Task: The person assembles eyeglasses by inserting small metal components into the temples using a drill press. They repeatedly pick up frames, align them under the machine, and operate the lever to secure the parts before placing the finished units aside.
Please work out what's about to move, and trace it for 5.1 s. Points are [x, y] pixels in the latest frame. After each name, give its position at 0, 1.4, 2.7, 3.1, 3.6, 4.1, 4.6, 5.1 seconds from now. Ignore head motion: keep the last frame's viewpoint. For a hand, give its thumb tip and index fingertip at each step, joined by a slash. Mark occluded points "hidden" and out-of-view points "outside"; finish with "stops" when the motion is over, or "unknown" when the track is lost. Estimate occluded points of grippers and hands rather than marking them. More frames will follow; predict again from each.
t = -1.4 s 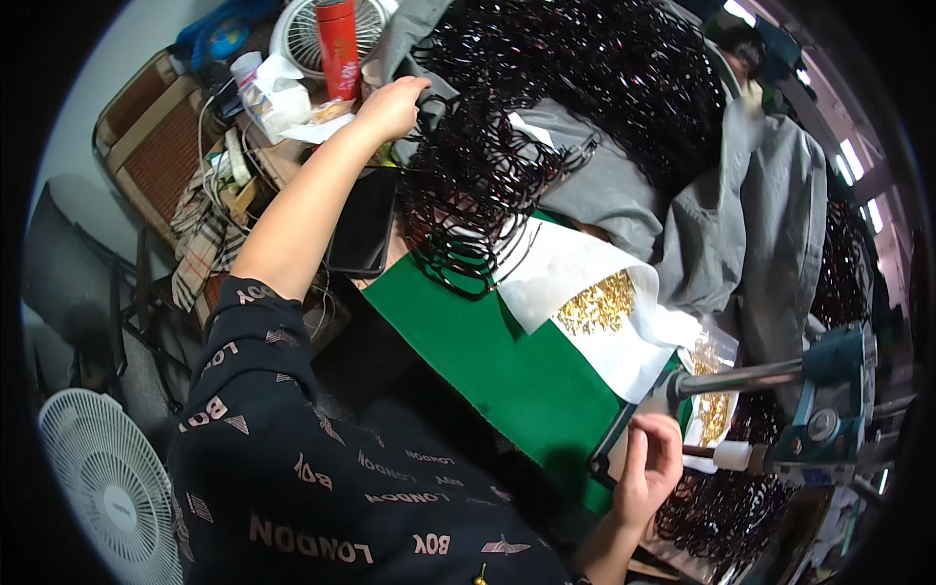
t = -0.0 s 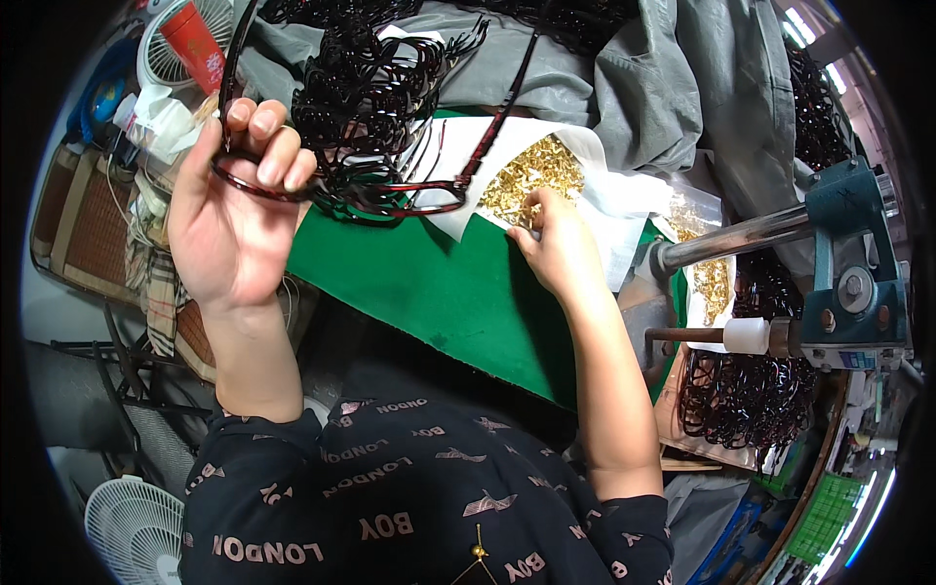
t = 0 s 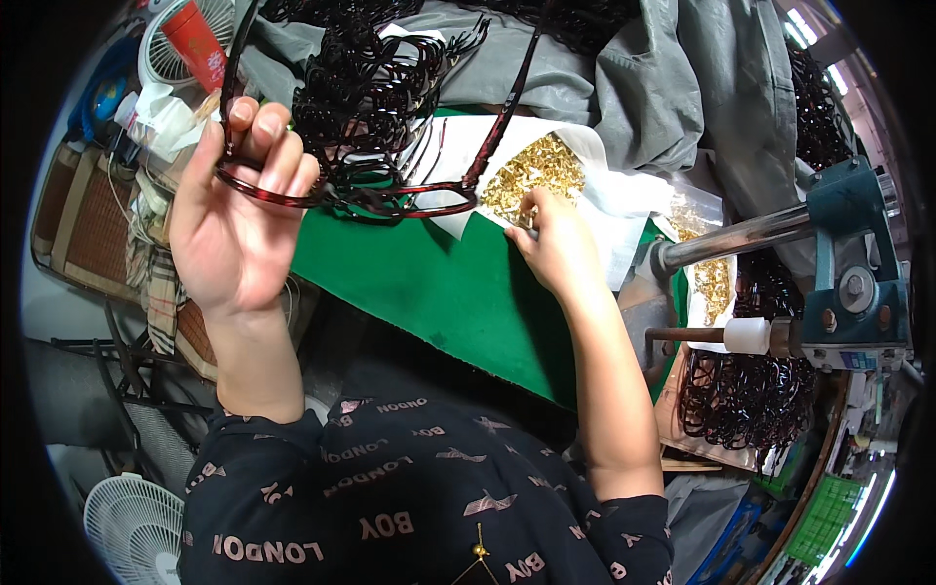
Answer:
dark red tortoiseshell eyeglass frame: [358, 199] [528, 267] [593, 289] [610, 308] [593, 324] [635, 360] [703, 346] [708, 327]
small gold metal ornament: hidden [601, 274] hidden hidden [611, 381] [642, 400] hidden hidden
left hand: [207, 125]/[242, 116] [586, 292]/[610, 224] [616, 328]/[633, 257] [633, 362]/[663, 289] [620, 394]/[659, 321] [610, 426]/[673, 343] [741, 392]/[745, 316] [750, 378]/[755, 315]
right hand: [521, 222]/[534, 213] [611, 285]/[620, 271] [632, 335]/[666, 311] [659, 364]/[690, 346] [611, 386]/[615, 365] [646, 393]/[651, 390] [790, 416]/[809, 397] unknown

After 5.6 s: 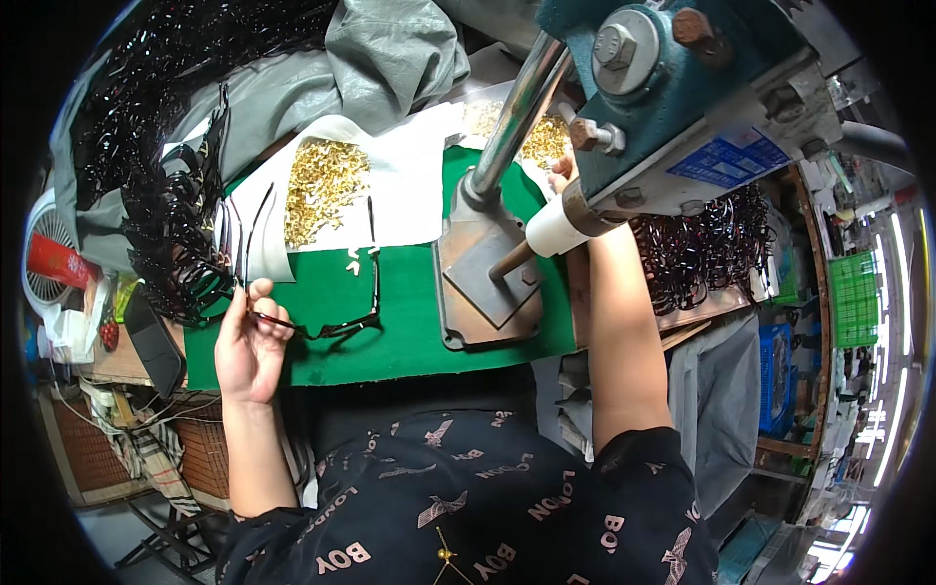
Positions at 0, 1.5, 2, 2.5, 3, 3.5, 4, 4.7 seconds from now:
dark red tortoiseshell eyeglass frame: [312, 325] [432, 322] [499, 290] [484, 257] [263, 200] [280, 235] stops
metal press lever: [880, 143] [880, 143] [880, 143] [853, 245] [885, 158] [885, 158] hidden hidden
small gold metal ornament: hidden [484, 360] [550, 281] hidden hidden hidden hidden hidden
left hand: [236, 289]/[265, 285] [491, 384]/[496, 280] [549, 329]/[525, 212] [583, 269]/[556, 179] [348, 174]/[335, 146] [100, 169]/[102, 159] [65, 182]/[78, 156] [131, 340]/[124, 175]
right hand: [564, 169]/[572, 151] [486, 359]/[499, 315] [566, 292]/[566, 269] unknown

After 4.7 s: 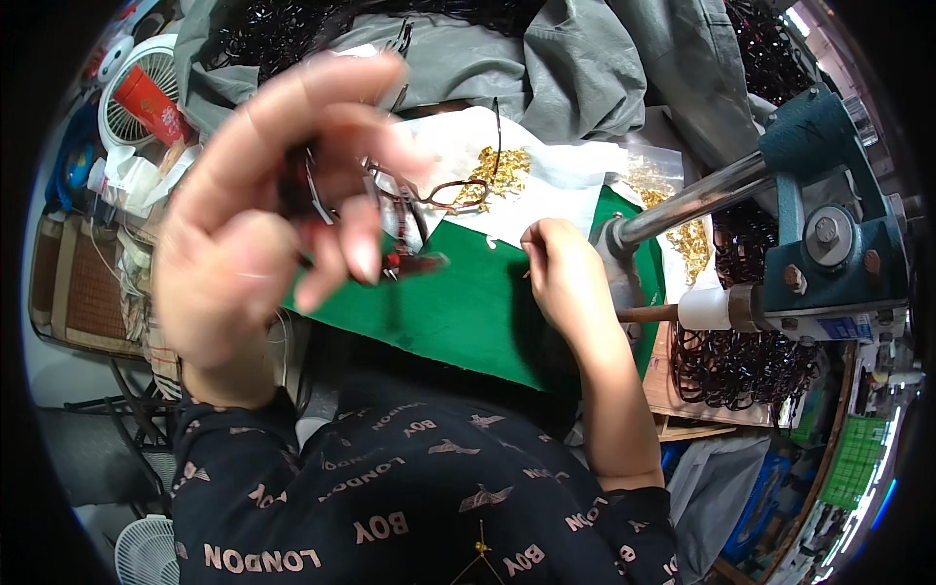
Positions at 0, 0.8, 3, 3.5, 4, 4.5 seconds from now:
dark red tortoiseshell eyeglass frame: [358, 219] [557, 314] [691, 274] [428, 295] [468, 311] [496, 309]
small gold metal ornament: hidden [584, 369] [695, 301] hidden hidden hidden
left hand: [307, 237]/[367, 44] [568, 385]/[612, 298] [689, 339]/[703, 258] [373, 244]/[371, 216] [517, 335]/[524, 281] [512, 372]/[538, 337]
right hand: [532, 246]/[536, 244] [586, 382]/[614, 368] unknown

